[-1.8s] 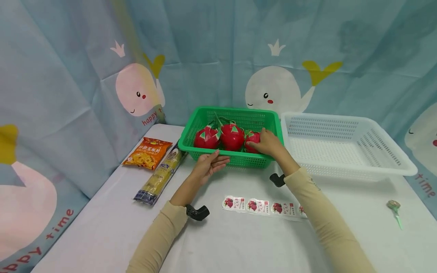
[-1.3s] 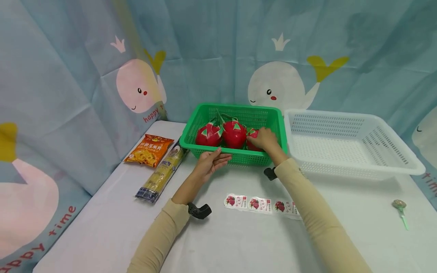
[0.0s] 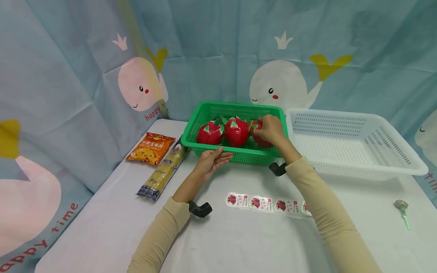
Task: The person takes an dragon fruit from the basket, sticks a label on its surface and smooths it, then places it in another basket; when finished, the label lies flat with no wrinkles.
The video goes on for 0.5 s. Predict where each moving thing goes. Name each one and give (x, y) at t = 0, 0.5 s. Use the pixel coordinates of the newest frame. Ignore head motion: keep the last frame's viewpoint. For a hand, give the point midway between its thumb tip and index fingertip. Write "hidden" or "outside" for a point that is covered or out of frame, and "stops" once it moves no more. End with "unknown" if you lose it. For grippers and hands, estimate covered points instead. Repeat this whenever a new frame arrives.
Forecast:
red dragon fruit: (261, 134) (275, 126)
right hand: (253, 127) (268, 113)

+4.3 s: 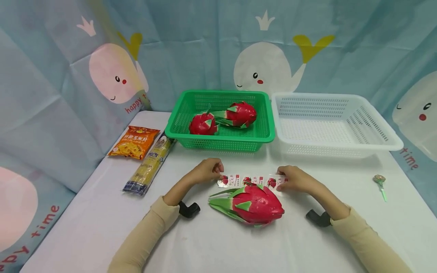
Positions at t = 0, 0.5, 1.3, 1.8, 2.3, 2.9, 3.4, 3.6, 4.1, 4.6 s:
strip of label backing paper: (263, 181) (269, 168) (274, 169) (271, 166) stops
white dragon fruit label: (230, 180) (242, 162) (248, 163) (261, 158) (259, 163) (271, 194) (270, 191) (271, 196) stops
white dragon fruit label: (253, 180) (264, 169) (259, 168) stops
left hand: (218, 176) (232, 154) (234, 156) (231, 152) (248, 158) (256, 199) (252, 195) (253, 199) (255, 199) (258, 207)
right hand: (275, 186) (255, 161) (245, 158) (257, 152) (260, 158) (275, 188) (274, 184) (273, 188) (270, 189) (268, 194)

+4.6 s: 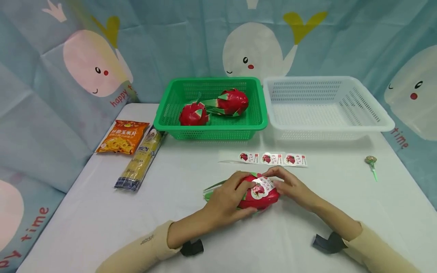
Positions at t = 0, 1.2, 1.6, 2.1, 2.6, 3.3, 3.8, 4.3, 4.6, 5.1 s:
red dragon fruit: (255, 193) (247, 180) (244, 180) (240, 184) (244, 184) (312, 115) (347, 109) (339, 115) stops
white dragon fruit label: (262, 187) (252, 174) (252, 174) (245, 175) (248, 174) (328, 106) hidden hidden hidden (350, 114)
left hand: (252, 198) (245, 190) (235, 175) (198, 131) (194, 131) stops
right hand: (262, 185) (254, 179) (256, 173) (225, 178) (228, 181) (307, 101) (350, 95) (339, 104) (320, 86) (234, 90)

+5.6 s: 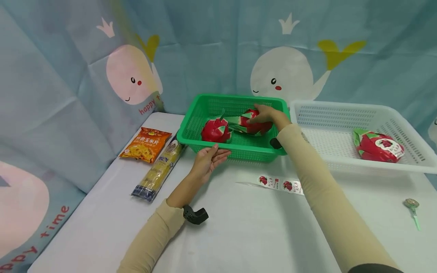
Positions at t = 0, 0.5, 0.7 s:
red dragon fruit: (256, 122) (260, 120) (265, 111)
right hand: (247, 112) (250, 110) (255, 101)

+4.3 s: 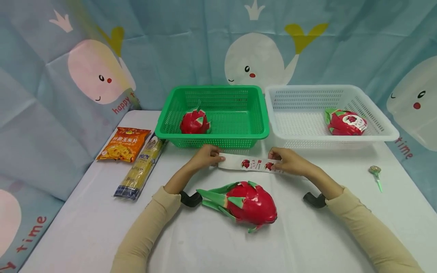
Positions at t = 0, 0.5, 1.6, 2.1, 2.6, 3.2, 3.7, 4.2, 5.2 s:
strip of label backing paper: (264, 165) (264, 167) (254, 168) stops
white dragon fruit label: (251, 164) (256, 165) (267, 165) (259, 171) (265, 186) (266, 201) (265, 199) stops
left hand: (220, 156) (223, 158) (210, 157) (248, 164) (248, 183) (245, 207) (256, 202) (253, 205) (256, 210)
right hand: (267, 165) (245, 163) (261, 155) (254, 161) (269, 182) (264, 194) (265, 192) (263, 200) (267, 206)

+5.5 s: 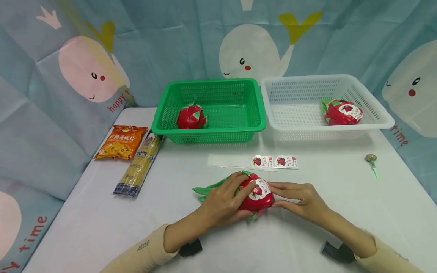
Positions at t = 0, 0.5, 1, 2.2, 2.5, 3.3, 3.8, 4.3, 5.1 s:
red dragon fruit: (253, 194) (249, 194) (249, 200) (303, 121) (321, 103) (310, 116) stops
red dragon fruit: (192, 118) (192, 118) (192, 118) (192, 118) (192, 118) (192, 118) (192, 118) (188, 119) (202, 111)
white dragon fruit label: (259, 189) (259, 194) (253, 194) (319, 124) (325, 107) (317, 121) stops
left hand: (251, 202) (231, 180) (185, 132) (183, 133) (183, 132) (184, 132) (173, 131) stops
right hand: (268, 200) (263, 199) (227, 197) (295, 106) (320, 87) (305, 110) (235, 93) (185, 104) (195, 92)

